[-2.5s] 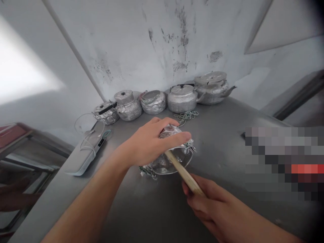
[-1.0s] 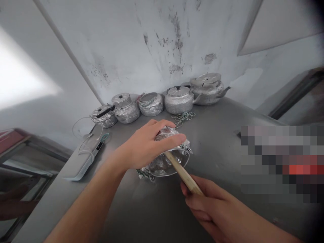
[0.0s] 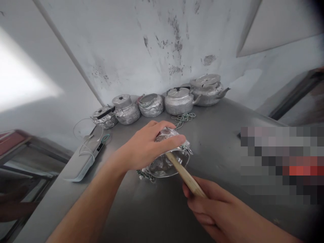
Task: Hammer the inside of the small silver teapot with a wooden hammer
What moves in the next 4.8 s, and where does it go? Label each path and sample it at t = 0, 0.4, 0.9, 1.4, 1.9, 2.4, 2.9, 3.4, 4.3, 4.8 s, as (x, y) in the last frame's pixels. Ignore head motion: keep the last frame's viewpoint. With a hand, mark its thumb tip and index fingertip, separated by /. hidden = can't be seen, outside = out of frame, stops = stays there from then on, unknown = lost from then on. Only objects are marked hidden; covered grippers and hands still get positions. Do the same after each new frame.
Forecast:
right hand: (186, 199)/(182, 194) (184, 200)/(185, 195) (187, 207)/(185, 202) (184, 199)/(185, 193) (184, 199)/(185, 193) (185, 173)/(184, 193) (185, 170)/(183, 191) (187, 172)/(186, 193) (186, 173)/(185, 195) (191, 177)/(186, 200)

